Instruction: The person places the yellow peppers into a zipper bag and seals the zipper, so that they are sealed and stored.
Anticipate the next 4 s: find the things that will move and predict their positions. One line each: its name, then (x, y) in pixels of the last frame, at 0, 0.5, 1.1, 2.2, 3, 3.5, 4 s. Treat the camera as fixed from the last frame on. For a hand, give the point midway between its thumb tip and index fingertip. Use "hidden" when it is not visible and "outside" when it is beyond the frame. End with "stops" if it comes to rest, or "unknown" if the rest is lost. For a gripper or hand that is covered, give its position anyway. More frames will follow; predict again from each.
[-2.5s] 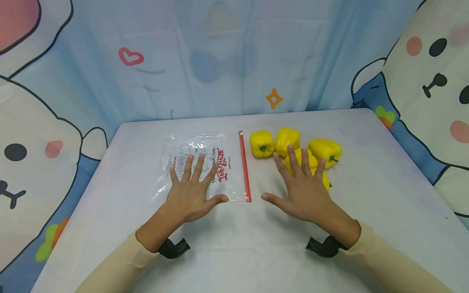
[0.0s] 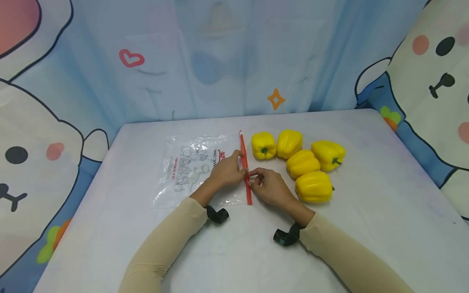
left hand: (257, 161) (255, 162) (247, 159) (234, 163) (234, 164) (233, 162) (231, 160)

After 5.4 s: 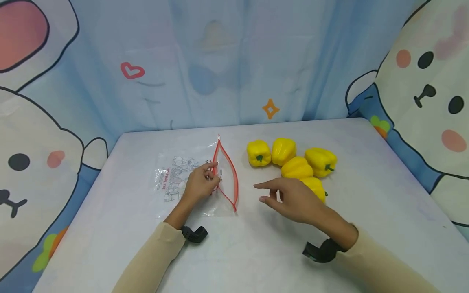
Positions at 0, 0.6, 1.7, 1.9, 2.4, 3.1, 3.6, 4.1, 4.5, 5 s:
yellow bell pepper: (313, 189) (313, 189) (306, 194) (306, 192) (283, 182) (239, 168) (231, 168) (230, 169) (228, 171) (225, 170)
right hand: (271, 192) (326, 187) (322, 187) (322, 185) (300, 175) (259, 158) (252, 158) (250, 163) (248, 164) (247, 165)

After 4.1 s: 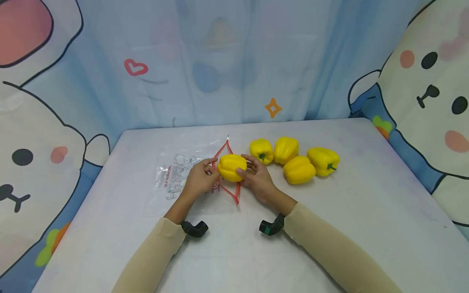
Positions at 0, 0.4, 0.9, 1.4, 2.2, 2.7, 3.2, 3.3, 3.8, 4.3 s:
yellow bell pepper: (232, 168) (230, 169) (227, 168) (225, 167) (222, 165) stops
left hand: (232, 166) (230, 166) (230, 168) (228, 169) (226, 160) (227, 157) stops
right hand: (252, 161) (250, 162) (249, 164) (246, 163) (244, 161) (243, 160) (242, 161) (242, 160) (239, 158) (244, 155)

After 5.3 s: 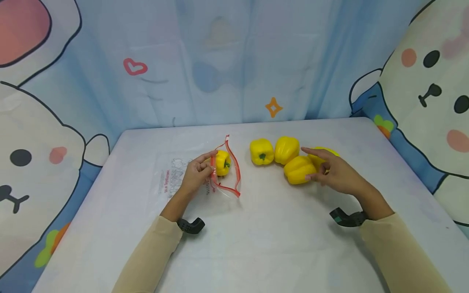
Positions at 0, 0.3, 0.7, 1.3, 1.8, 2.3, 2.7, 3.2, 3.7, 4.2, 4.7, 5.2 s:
yellow bell pepper: (299, 170) (299, 170) (297, 172) (293, 171) (290, 172) (289, 172) (289, 172) (289, 172) (289, 173) (290, 171) (277, 168) (241, 162)
right hand: (314, 163) (313, 168) (311, 168) (309, 166) (308, 168) (307, 168) (307, 169) (306, 169) (307, 170) (307, 168) (296, 163) (260, 157)

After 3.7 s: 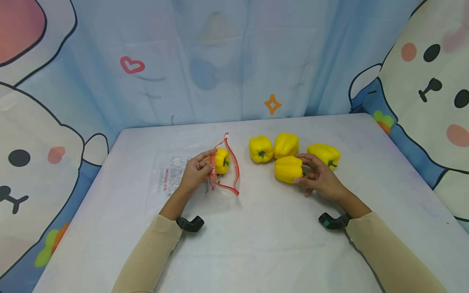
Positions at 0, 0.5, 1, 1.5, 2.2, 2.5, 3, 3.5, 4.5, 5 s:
yellow bell pepper: (289, 170) (289, 169) (276, 165) (240, 159) (232, 164) (229, 165) (227, 165) (226, 164) (223, 162) (220, 161)
right hand: (307, 167) (306, 165) (295, 160) (260, 155) (252, 158) (248, 161) (244, 160) (241, 160) (238, 157) (236, 156)

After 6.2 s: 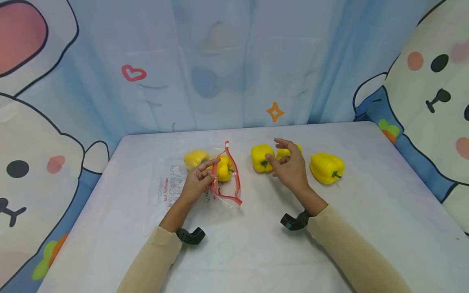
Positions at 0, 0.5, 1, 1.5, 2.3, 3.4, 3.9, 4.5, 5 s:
yellow bell pepper: (262, 158) (263, 157) (262, 158) (260, 160) (259, 160) (254, 159) (253, 157) (244, 165) (240, 170)
right hand: (280, 148) (271, 152) (270, 158) (273, 159) (276, 156) (276, 151) (274, 152) (267, 159) (262, 164)

